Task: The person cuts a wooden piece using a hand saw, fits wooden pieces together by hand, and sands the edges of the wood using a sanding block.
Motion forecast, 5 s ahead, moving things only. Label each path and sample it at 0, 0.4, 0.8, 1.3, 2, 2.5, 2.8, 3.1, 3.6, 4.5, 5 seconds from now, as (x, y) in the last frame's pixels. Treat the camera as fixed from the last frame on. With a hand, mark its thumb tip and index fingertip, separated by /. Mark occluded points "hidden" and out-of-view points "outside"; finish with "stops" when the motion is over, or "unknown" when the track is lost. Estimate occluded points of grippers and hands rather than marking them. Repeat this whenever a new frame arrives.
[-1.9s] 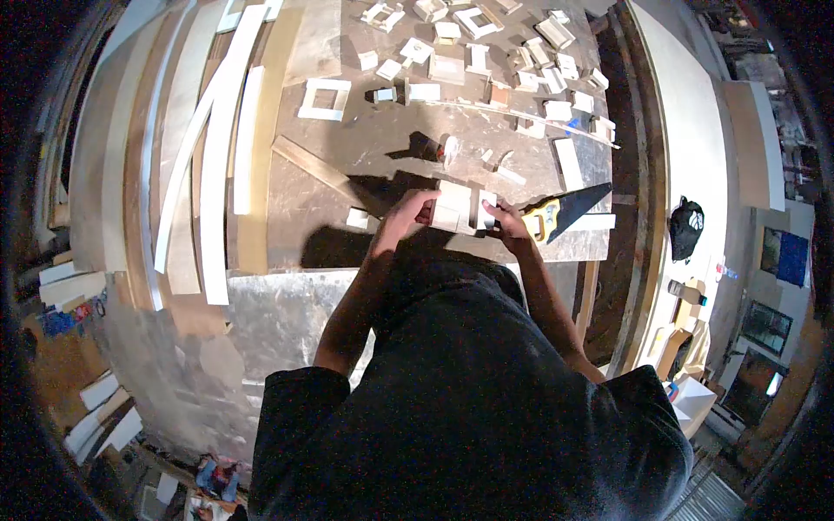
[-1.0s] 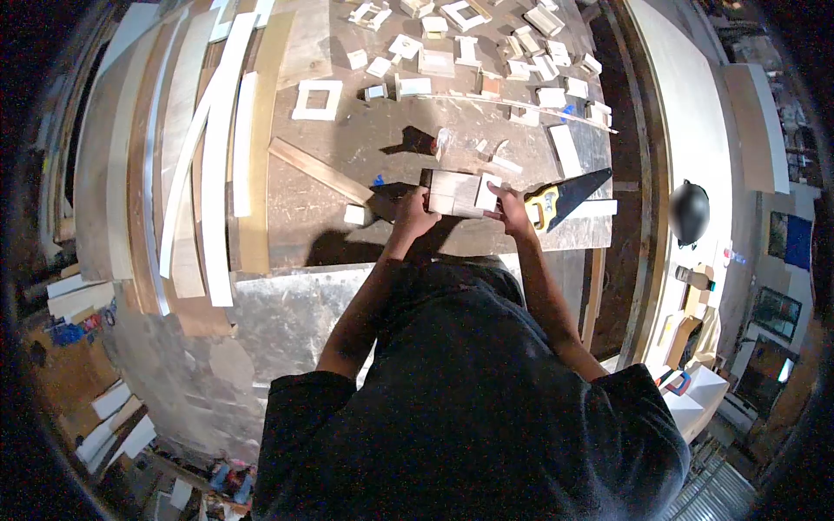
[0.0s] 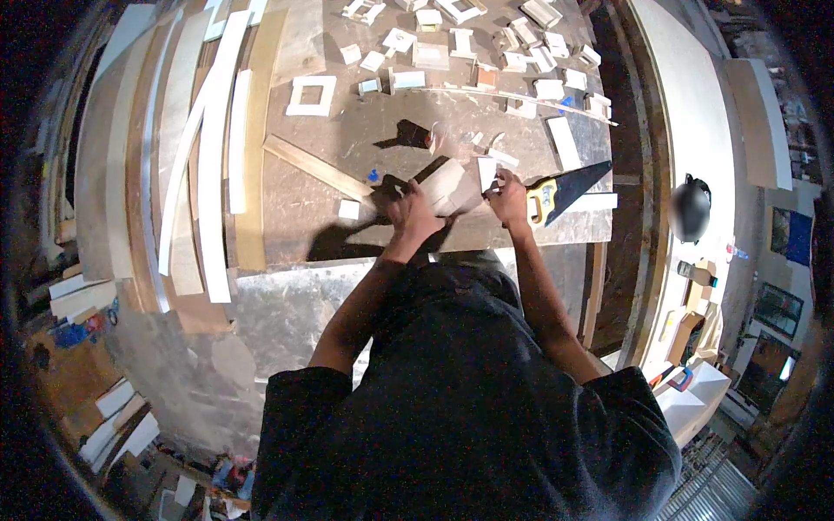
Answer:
wide plywood block assembly: (450, 189) (443, 190) (445, 191) (446, 191) (442, 187) (443, 190) (442, 191) (440, 192) (442, 205) stops
small white-faced wooden piece: (487, 173) (479, 164) (477, 158) (471, 156) (463, 170) (455, 170) (456, 173) (456, 176) (443, 198) stops
left hand: (442, 221)/(409, 181) (443, 231)/(416, 200) (444, 208)/(418, 176) (434, 209)/(421, 172) (437, 209)/(422, 173) (432, 210)/(421, 173) (433, 208)/(423, 172) (435, 209)/(421, 174) (438, 211)/(418, 181) (431, 202)/(428, 173) (438, 206)/(427, 180)
right hand: (490, 189)/(498, 171) (483, 186)/(491, 173) (466, 166)/(485, 162) (469, 168)/(484, 157) (475, 172)/(470, 161) (462, 184)/(458, 162) (462, 188)/(461, 163) (462, 189)/(462, 163) (450, 209)/(448, 188) (455, 207)/(449, 191) (460, 211)/(471, 186)

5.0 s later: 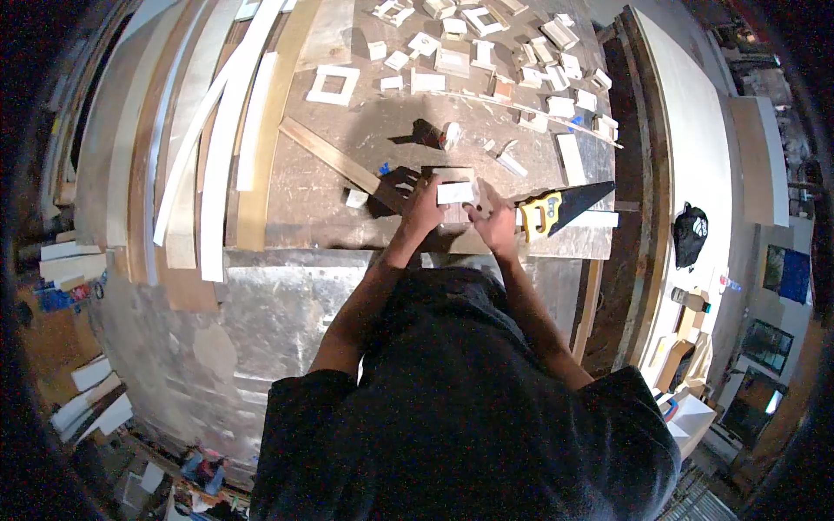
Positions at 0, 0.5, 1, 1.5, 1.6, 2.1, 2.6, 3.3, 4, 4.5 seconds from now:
right hand: (469, 209)/(482, 186) (476, 219)/(482, 198) (475, 215)/(484, 193) (476, 193)/(480, 186) (475, 194)/(478, 187) (474, 195)/(479, 187) (472, 194)/(477, 187) (477, 189)/(481, 181) stops

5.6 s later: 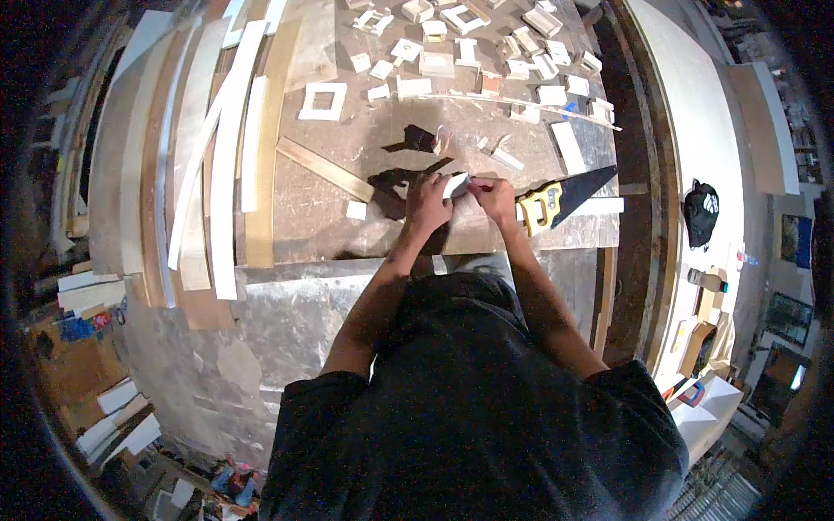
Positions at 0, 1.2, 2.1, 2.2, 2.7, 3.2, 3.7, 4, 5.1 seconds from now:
small white-faced wooden piece: (455, 185) (475, 208) (509, 148) (522, 145) (542, 179) (562, 206) (566, 224) (559, 210) (563, 206)
flat wooden sanding block: (567, 148) (573, 139) (554, 111) (553, 108) (576, 140) (628, 176) (624, 209) (614, 205) (616, 200)
left hand: (450, 197)/(451, 177) (485, 213)/(489, 206) (489, 118)/(511, 145) (502, 122)/(520, 165) (527, 153)/(540, 187) (580, 231)/(550, 175) (591, 238)/(560, 213) (582, 211)/(559, 205) (582, 210)/(565, 202)
right hand: (471, 184)/(476, 180) (561, 142)/(580, 135) (557, 156)/(554, 105) (552, 147)/(551, 102) (571, 186)/(574, 133) (627, 229)/(620, 164) (615, 264)/(613, 198) (613, 255)/(606, 195) (612, 248)/(604, 189)

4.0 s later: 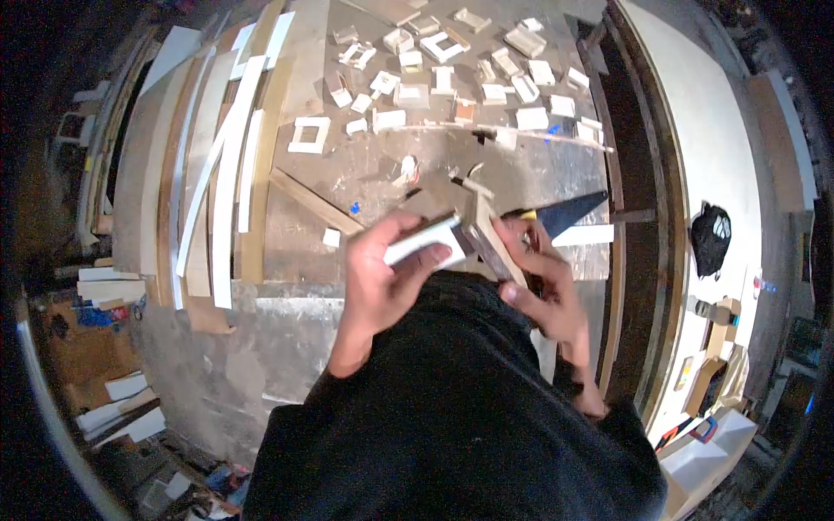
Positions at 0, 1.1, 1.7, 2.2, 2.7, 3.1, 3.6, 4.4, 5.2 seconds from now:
small white-faced wooden piece: (424, 244) (435, 239) (448, 247) (435, 269) (418, 216) (419, 200) (415, 191) (415, 182) (412, 168)
flat wooden sanding block: (487, 236) (488, 229) (478, 210) (485, 199) (482, 209) (480, 207) (475, 216) (473, 196) (469, 193)
left hand: (447, 244)/(430, 238) (455, 243)/(444, 235) (456, 241)/(447, 246) (451, 261)/(447, 246) (443, 214)/(415, 195) (438, 201)/(413, 200) (429, 186)/(409, 186) (432, 177)/(416, 176) (424, 163)/(407, 159)
right hand: (494, 293)/(491, 225) (493, 285)/(487, 218) (486, 259)/(472, 201) (492, 247)/(480, 196) (488, 261)/(485, 196) (477, 231)/(471, 182) (488, 215)/(459, 210) (472, 215)/(469, 171) (474, 187)/(462, 188)

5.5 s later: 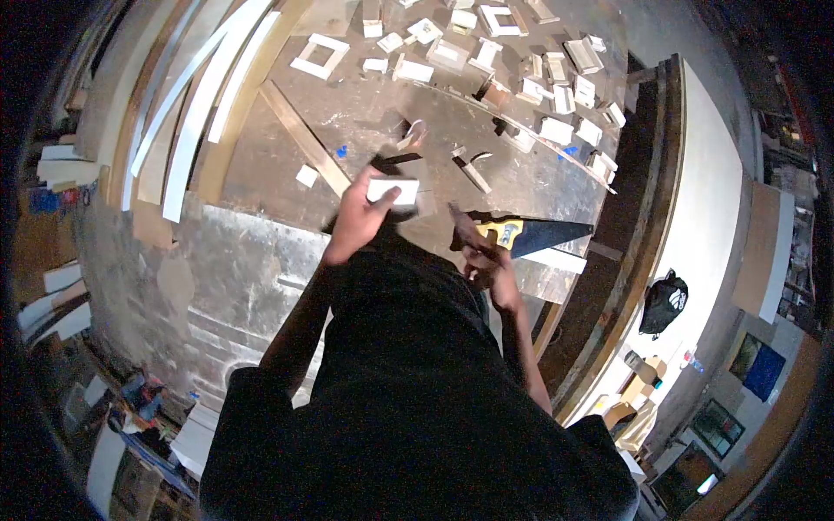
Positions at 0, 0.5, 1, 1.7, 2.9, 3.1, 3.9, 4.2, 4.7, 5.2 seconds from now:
small white-faced wooden piece: (394, 191) (401, 200) (402, 179) (397, 178) (398, 179) (392, 173) (396, 179) stops
flat wooden sanding block: (469, 229) (462, 227) (441, 219) (414, 199) (412, 188) (414, 194) (413, 189) (412, 188) (428, 183) (429, 190)
left hand: (399, 190)/(391, 183) (409, 218)/(410, 189) (405, 202)/(411, 166) (395, 173)/(395, 171) (396, 173)/(395, 175) (391, 167)/(402, 146) (398, 188)/(400, 167) stops
right hand: (470, 252)/(468, 230) (455, 243)/(470, 211) (424, 236)/(442, 203) (407, 223)/(411, 194) (402, 214)/(408, 181) (402, 220)/(410, 190) (404, 217)/(410, 185) (410, 214)/(414, 185) (416, 205)/(426, 178) (412, 209)/(424, 185)

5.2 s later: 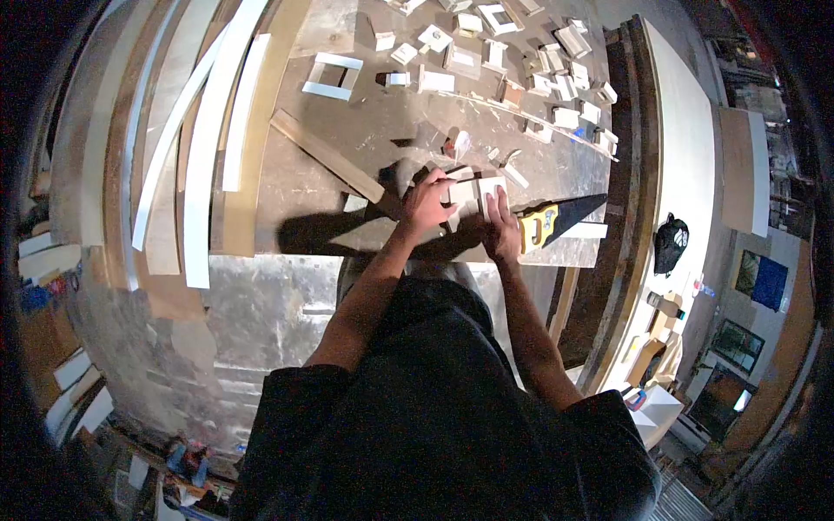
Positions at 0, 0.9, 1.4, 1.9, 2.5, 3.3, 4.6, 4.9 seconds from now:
small white-faced wooden piece: (460, 193) (457, 205) (457, 204) (455, 212) (463, 228) (476, 215) (460, 210) (471, 225)
flat wooden sanding block: (493, 199) (474, 229) (471, 225) (485, 210) (506, 207) (516, 215) (481, 210) (479, 205)
left hand: (457, 205)/(455, 182) (452, 219)/(451, 194) (462, 202)/(464, 194) (448, 199)/(456, 210) (452, 210)/(460, 218) (466, 219)/(465, 205) (463, 223)/(460, 197) (475, 235)/(474, 210)
right hand: (479, 219)/(487, 195) (469, 252)/(480, 225) (472, 243)/(479, 218) (483, 231)/(489, 208) (505, 231)/(507, 205) (516, 230)/(517, 199) (485, 235)/(483, 215) (490, 234)/(489, 218)

